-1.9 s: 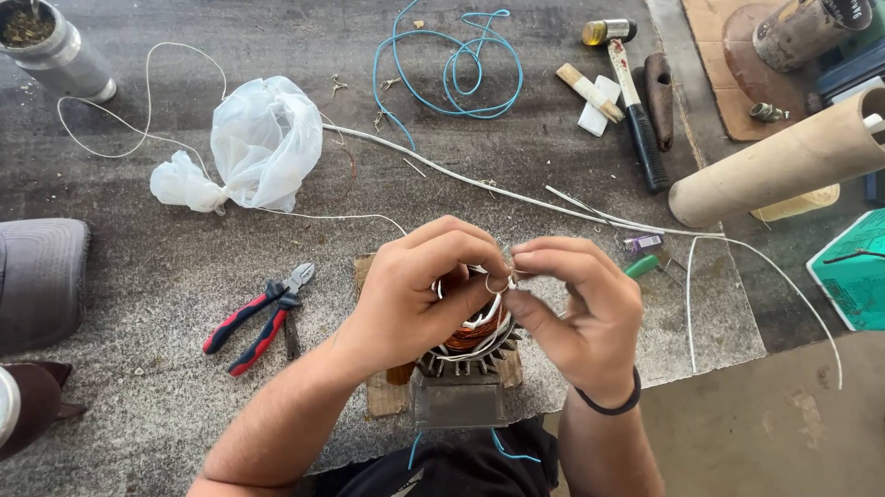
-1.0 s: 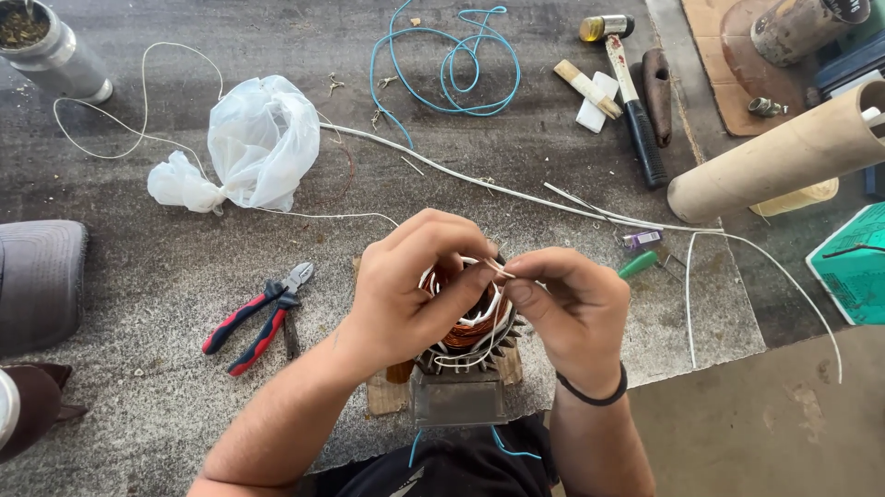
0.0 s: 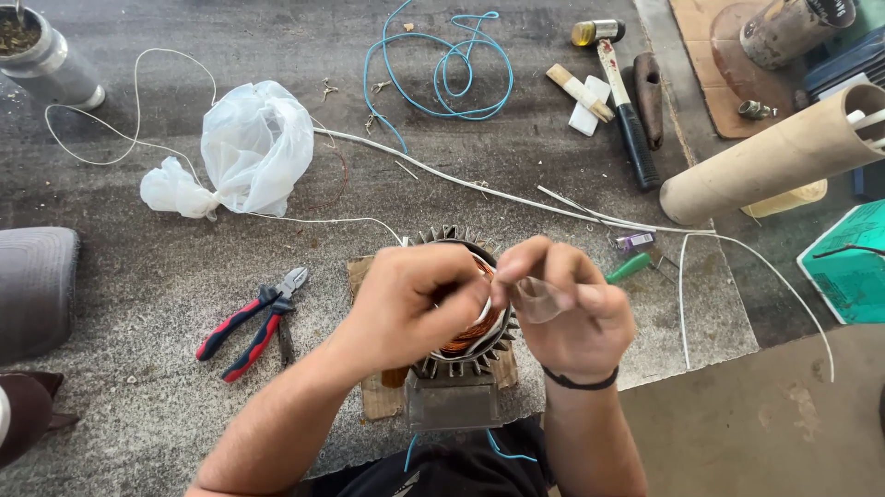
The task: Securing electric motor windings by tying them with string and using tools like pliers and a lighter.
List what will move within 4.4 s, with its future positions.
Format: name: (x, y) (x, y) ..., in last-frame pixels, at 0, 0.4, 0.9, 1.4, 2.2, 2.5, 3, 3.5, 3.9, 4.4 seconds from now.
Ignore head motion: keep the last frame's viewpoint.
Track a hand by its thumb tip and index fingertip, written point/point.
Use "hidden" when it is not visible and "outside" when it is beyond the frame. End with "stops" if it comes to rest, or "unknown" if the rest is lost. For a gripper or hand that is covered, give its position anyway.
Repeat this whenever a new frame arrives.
thin white string: (509, 284) (493, 264) (490, 254) (492, 240) (496, 256) (507, 261) (516, 261) (507, 264) (498, 260) (493, 260)
left hand: (482, 287)/(474, 308) (471, 279)/(464, 304) (460, 263)/(459, 288) (445, 231)/(460, 242) (482, 259)/(487, 250) (478, 254)/(495, 250) (482, 265)/(500, 258) (494, 275)/(504, 283) (493, 267)/(499, 270) (483, 256)/(490, 258)
right hand: (585, 295)/(567, 310) (513, 295)/(499, 227) (507, 255)/(502, 246) (525, 245)/(521, 245) (509, 262)/(504, 259) (538, 260)/(526, 257) (555, 257)/(543, 253) (533, 267)/(526, 264) (508, 280)/(505, 274) (502, 301)/(501, 293)

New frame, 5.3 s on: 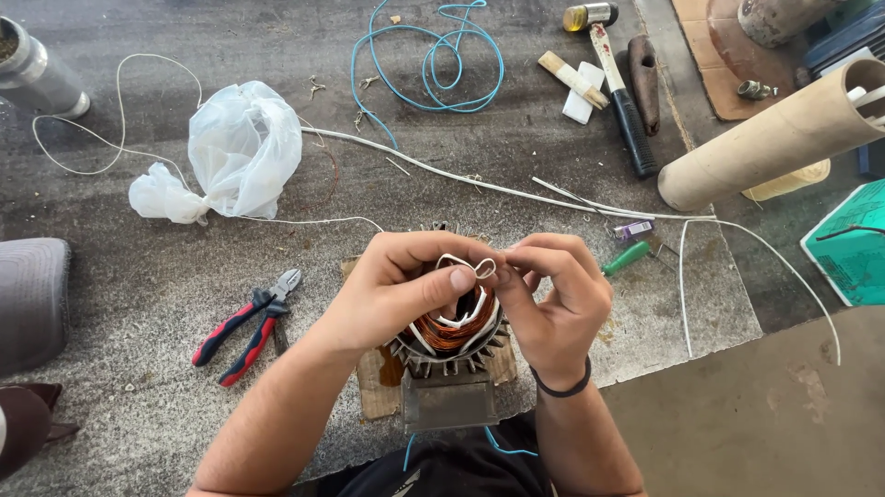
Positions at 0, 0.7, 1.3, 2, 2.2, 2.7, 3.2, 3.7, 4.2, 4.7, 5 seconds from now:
thin white string: (483, 268) (469, 259) (473, 248) (493, 252) (494, 249) (495, 264) (498, 258) (500, 252) (492, 256) (491, 260) (490, 265)
left hand: (467, 277)/(486, 262) (456, 250)/(466, 240) (466, 251)/(473, 235) (480, 267)/(490, 255) (483, 268)/(489, 265) (479, 271)/(482, 271) (476, 270)/(487, 277) (474, 258)/(481, 255) (479, 263)/(479, 258) (475, 263)/(472, 255) (474, 266)/(455, 223)
right hand: (495, 258)/(505, 254) (472, 274)/(477, 271) (483, 262)/(488, 240) (497, 253)/(496, 247) (499, 251)/(496, 251) (491, 276)/(493, 265) (500, 263)/(497, 265) (507, 259)/(498, 257) (492, 264)/(489, 260) (487, 266)/(488, 262) (483, 270)/(488, 263)

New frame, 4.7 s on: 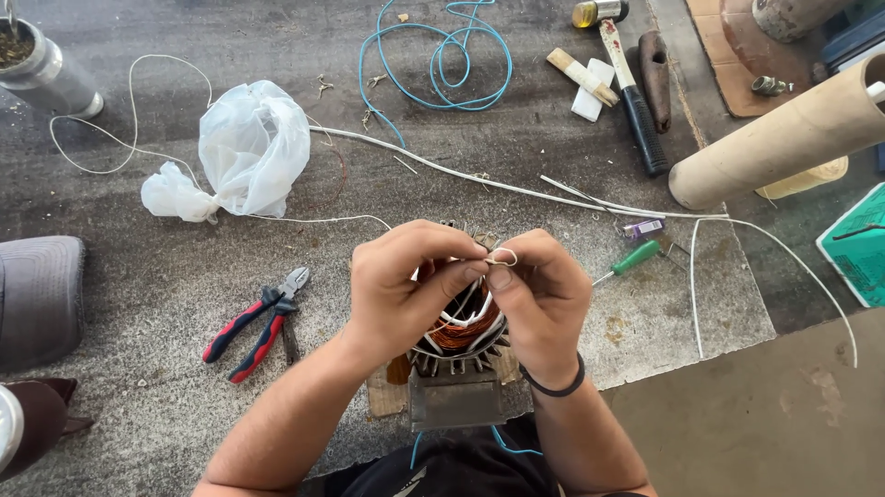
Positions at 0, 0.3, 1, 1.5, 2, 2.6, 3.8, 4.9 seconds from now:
left hand: (483, 261)/(480, 253) (482, 264)/(463, 221) (473, 260)/(483, 259) (464, 268)/(456, 255) (468, 256)/(474, 248) (470, 259)/(480, 255) (483, 276)/(501, 246) (470, 251)/(474, 253)
right hand: (495, 265)/(497, 261) (492, 268)/(497, 261) (486, 255)/(501, 248) (477, 266)/(487, 253) (490, 258)/(486, 252) (491, 252)/(506, 245) (518, 254)/(515, 247) (485, 276)/(491, 259)

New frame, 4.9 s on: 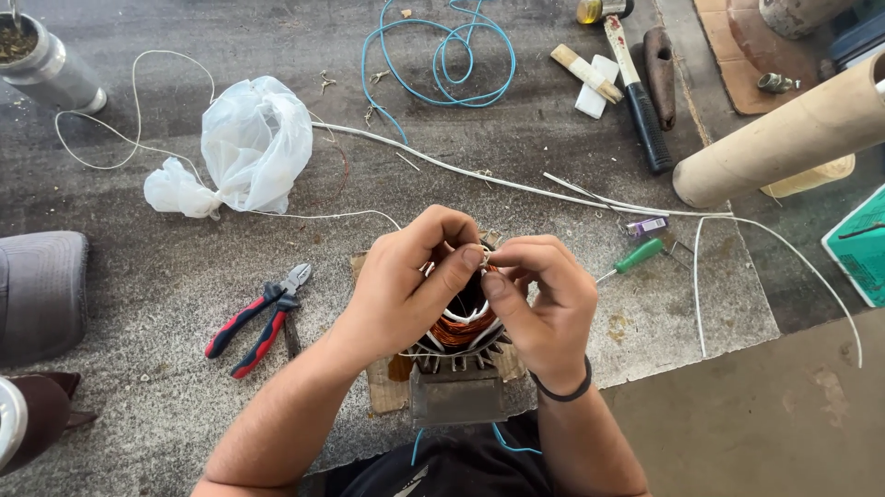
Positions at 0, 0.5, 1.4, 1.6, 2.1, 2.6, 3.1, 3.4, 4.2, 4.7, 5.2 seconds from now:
thin white string: (485, 258) (489, 258) (489, 254) (490, 256) (482, 254) (465, 249) (331, 283) (243, 278) (388, 219) (397, 224) (421, 236)
copper wire needle: (344, 157) (344, 157) (344, 157) (344, 157) (344, 157) (344, 157) hidden hidden (422, 151) (434, 172) (465, 192)
left hand: (471, 247)/(475, 249) (475, 254)/(481, 252) (467, 247)/(478, 250) (466, 250)/(478, 250) (471, 257)/(476, 248) (452, 245)/(459, 240) (312, 261)/(318, 251) (192, 253)/(185, 246) (376, 215)/(383, 202) (380, 210)/(387, 197) (421, 229)/(432, 227)
right hand: (486, 272)/(492, 255) (478, 269)/(495, 235) (515, 236)/(518, 238) (508, 247)/(505, 234) (482, 265)/(490, 256) (526, 255)/(524, 252) (339, 177)/(342, 173) (354, 169)/(343, 165) (407, 212)/(405, 211) (422, 223)/(419, 222) (435, 237)/(429, 227)

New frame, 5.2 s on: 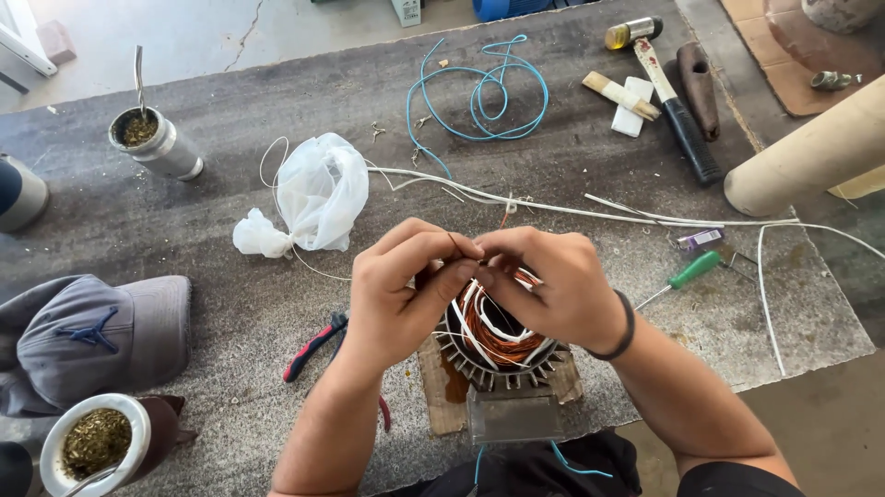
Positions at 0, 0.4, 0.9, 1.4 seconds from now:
thin white string: (467, 262) (436, 189) (633, 308) (661, 274)
copper wire needle: (503, 221) (528, 214) (883, 404) (782, 379)
left hand: (467, 256)/(476, 254) (485, 259)/(492, 271) (592, 292)/(590, 291) (595, 265)/(631, 240)
right hand: (480, 263)/(474, 254) (492, 271)/(487, 259) outside (834, 434)/(813, 421)

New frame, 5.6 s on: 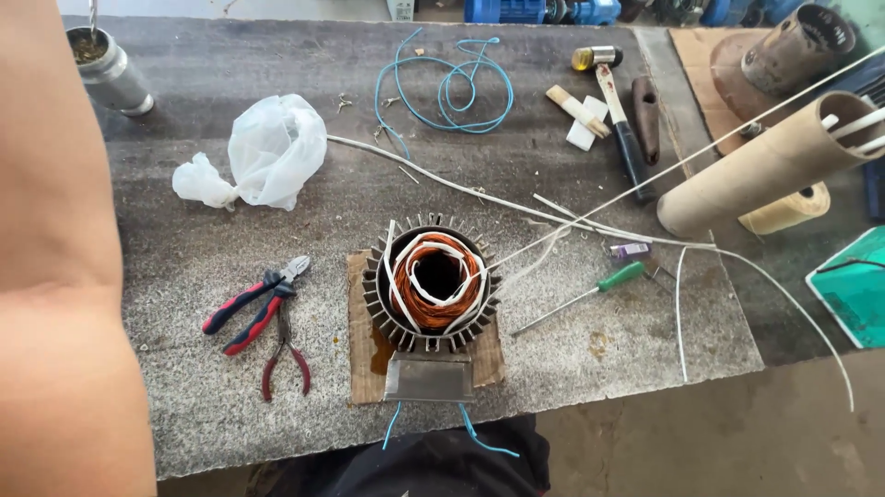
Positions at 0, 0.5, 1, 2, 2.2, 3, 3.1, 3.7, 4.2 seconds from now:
thin white string: (636, 188) (544, 192) (396, 198) (486, 336) (494, 346) (464, 323) (460, 313) (464, 312) (459, 349)
copper wire needle: hidden hidden (474, 53) (263, 128) stops

